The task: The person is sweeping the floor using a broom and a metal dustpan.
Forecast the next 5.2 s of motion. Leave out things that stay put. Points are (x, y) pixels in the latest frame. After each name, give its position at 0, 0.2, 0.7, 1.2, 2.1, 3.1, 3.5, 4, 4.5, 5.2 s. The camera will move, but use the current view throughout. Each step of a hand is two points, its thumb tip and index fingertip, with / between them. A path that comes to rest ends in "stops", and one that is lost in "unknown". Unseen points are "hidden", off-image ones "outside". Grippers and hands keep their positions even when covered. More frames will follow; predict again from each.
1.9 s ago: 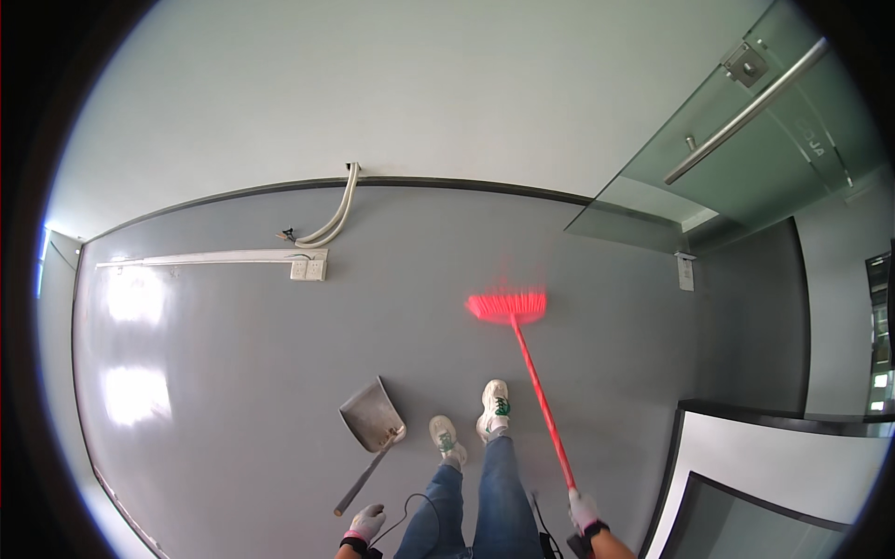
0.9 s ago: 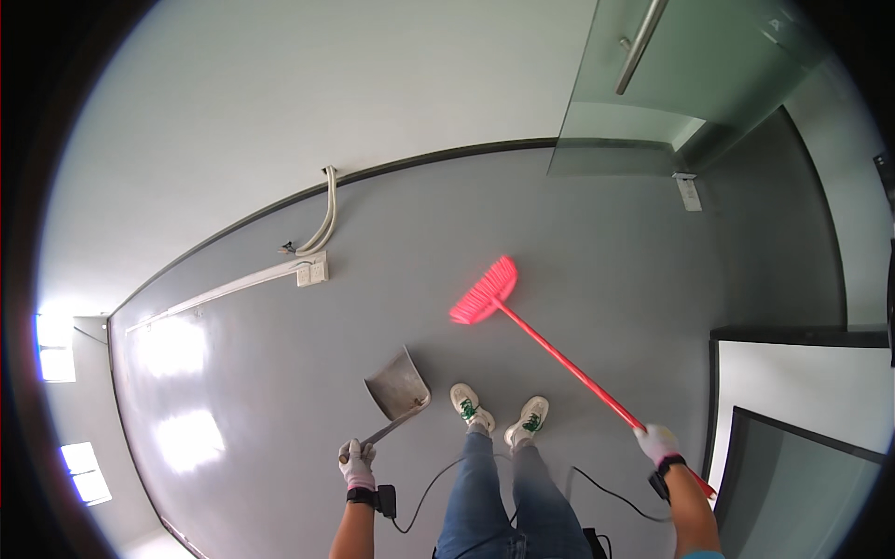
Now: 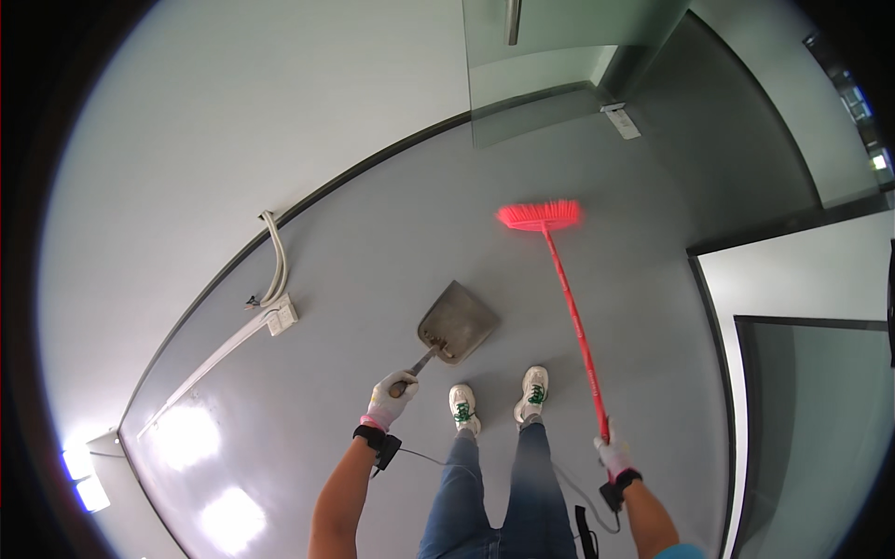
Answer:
red broom: (559, 274) (551, 296) (476, 390) (584, 338) (548, 356) (492, 393) (433, 420) (573, 433) (412, 423) (479, 405)
long-handled metal dustpan: (456, 324) (459, 330) (456, 337) (462, 349) (457, 355) (430, 352) (422, 350) (455, 362) (452, 360) (454, 352)
left hand: (415, 387)/(414, 383) (422, 384)/(421, 380) (423, 376)/(422, 372) (413, 385)/(415, 382) (404, 385)/(405, 380) (367, 354)/(368, 350) (362, 352)/(362, 349) (389, 364)/(391, 361) (397, 352)/(401, 347) (396, 349)/(398, 346)
right hand: (598, 441)/(611, 421) (572, 479)/(583, 460) outside (555, 516)/(576, 493) (523, 534)/(543, 513) (476, 553)/(491, 532) outside (462, 538)/(488, 532) outside (377, 534)/(405, 525)

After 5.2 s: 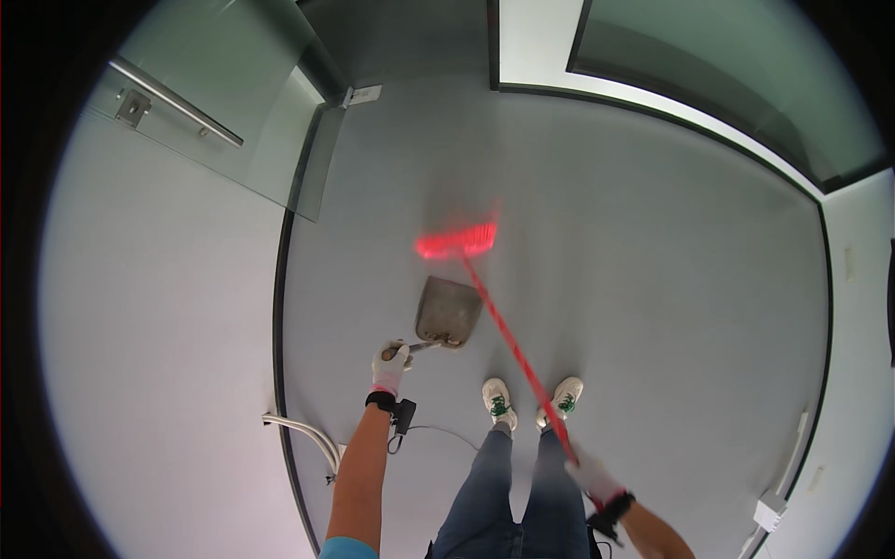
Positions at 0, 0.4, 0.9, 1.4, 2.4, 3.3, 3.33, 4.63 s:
red broom: (489, 303) (472, 323) (483, 234) (460, 344) (478, 327) (488, 347) (497, 345) (423, 410)
long-handled metal dustpan: (447, 313) (448, 312) (435, 314) (432, 316) (426, 316) (453, 321) (453, 320) (453, 375)
left hand: (405, 347)/(404, 344) (402, 350)/(400, 347) (391, 344)/(388, 341) (391, 347)/(390, 344) (388, 365)/(387, 362) (397, 357)/(397, 354) (397, 357)/(397, 354) (413, 326)/(414, 326)
right hand: (568, 466)/(574, 436) (604, 505)/(607, 475) (545, 358)/(548, 333) (611, 492)/(609, 464) (633, 489)/(630, 460) outside/(595, 537) outside/(594, 535) (293, 542)/(318, 539)

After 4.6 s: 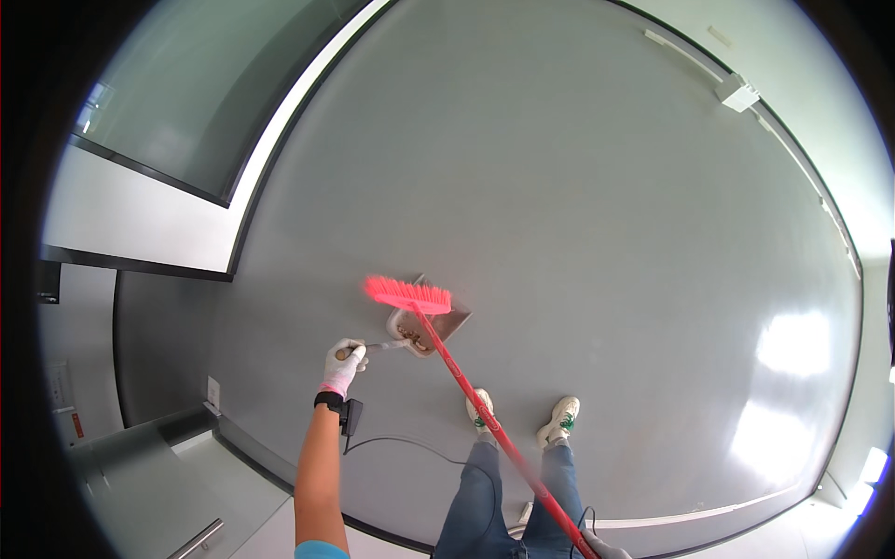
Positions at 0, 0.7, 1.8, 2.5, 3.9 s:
red broom: (450, 362) (473, 349) (437, 361) (597, 289) (516, 422)
long-handled metal dustpan: (427, 323) (426, 320) (426, 319) (433, 332) (438, 352)
left hand: (363, 347)/(363, 346) (369, 350)/(368, 348) (360, 348)/(360, 346) (378, 350)/(376, 349) (387, 358)/(384, 357)
right hand: outside/(587, 531) (542, 548)/(551, 515) (581, 556)/(581, 522) (573, 450)/(595, 427) outside/(472, 554)

